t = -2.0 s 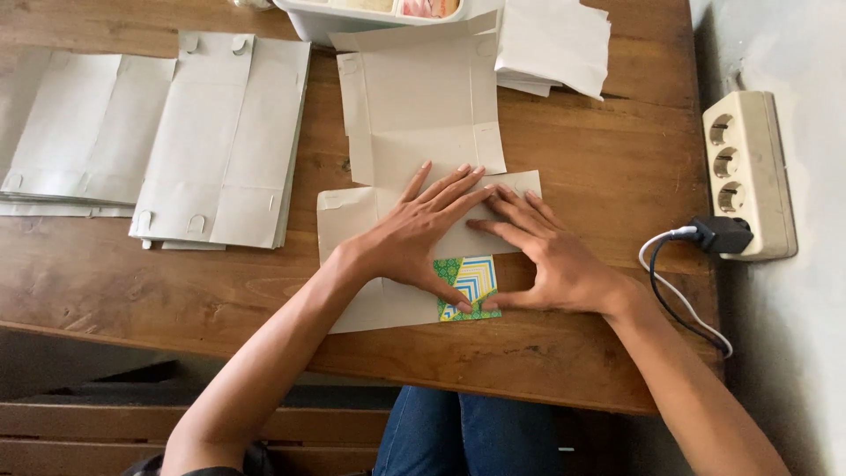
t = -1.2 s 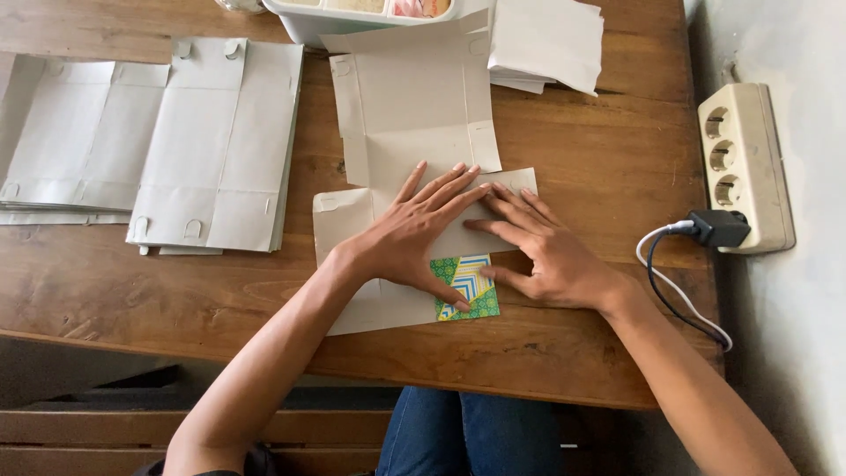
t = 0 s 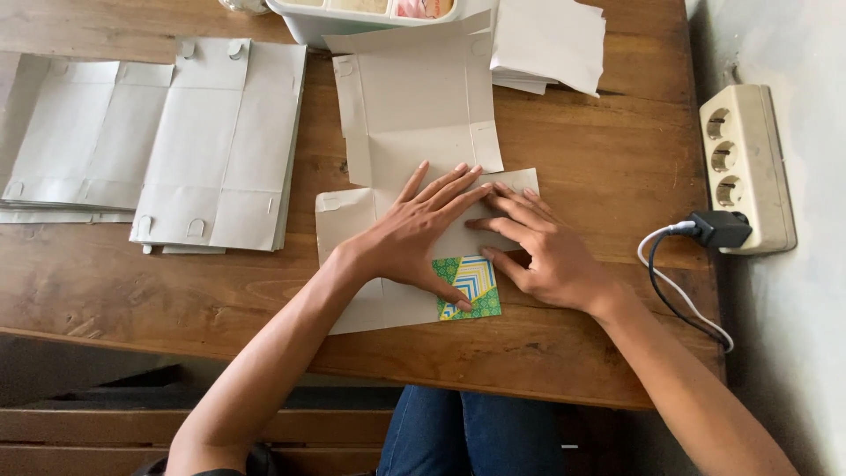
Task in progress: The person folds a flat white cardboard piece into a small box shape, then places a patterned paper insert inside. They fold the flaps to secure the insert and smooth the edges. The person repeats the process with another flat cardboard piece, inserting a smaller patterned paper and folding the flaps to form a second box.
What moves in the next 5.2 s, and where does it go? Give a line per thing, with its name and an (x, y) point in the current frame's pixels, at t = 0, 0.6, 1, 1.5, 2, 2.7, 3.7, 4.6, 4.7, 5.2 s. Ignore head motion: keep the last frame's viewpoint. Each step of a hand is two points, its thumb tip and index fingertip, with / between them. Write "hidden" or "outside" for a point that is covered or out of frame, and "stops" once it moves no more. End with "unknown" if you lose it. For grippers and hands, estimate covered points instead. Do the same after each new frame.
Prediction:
left hand: (471, 318)/(489, 188) (471, 319)/(489, 189) (430, 306)/(422, 228) (362, 351)/(317, 306) (433, 391)/(395, 306) (394, 294)/(408, 224) (404, 349)/(415, 206) (403, 303)/(418, 220) (404, 312)/(419, 222) (406, 344)/(425, 223)
right hand: (478, 259)/(468, 225) (481, 315)/(469, 230) (482, 288)/(470, 226) (488, 281)/(465, 228) (489, 295)/(421, 267) (458, 290)/(421, 270) stops

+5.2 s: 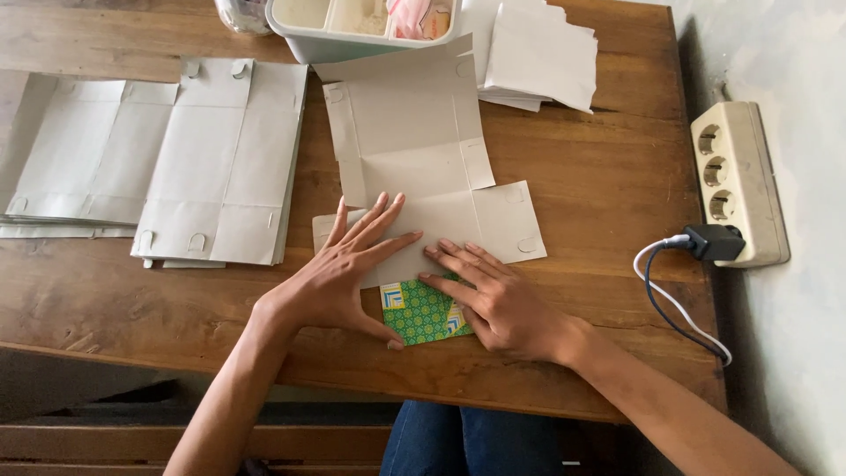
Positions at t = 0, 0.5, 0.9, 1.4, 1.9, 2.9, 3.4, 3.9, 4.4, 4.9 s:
left hand: (404, 358)/(423, 237) (395, 341)/(404, 226) (381, 320)/(395, 222) (388, 322)/(399, 225) (394, 345)/(419, 245) (392, 302)/(413, 242) (396, 301)/(413, 241) (403, 357)/(419, 242) (406, 342)/(418, 243) (393, 282)/(419, 253)
right hand: (458, 299)/(421, 279) (458, 299)/(421, 280) (458, 299)/(421, 281) (458, 299)/(421, 280) (458, 299)/(422, 280) (459, 301)/(422, 281) (458, 301)/(421, 282) (457, 303)/(421, 282) (455, 301)/(421, 281) (471, 299)/(440, 275)

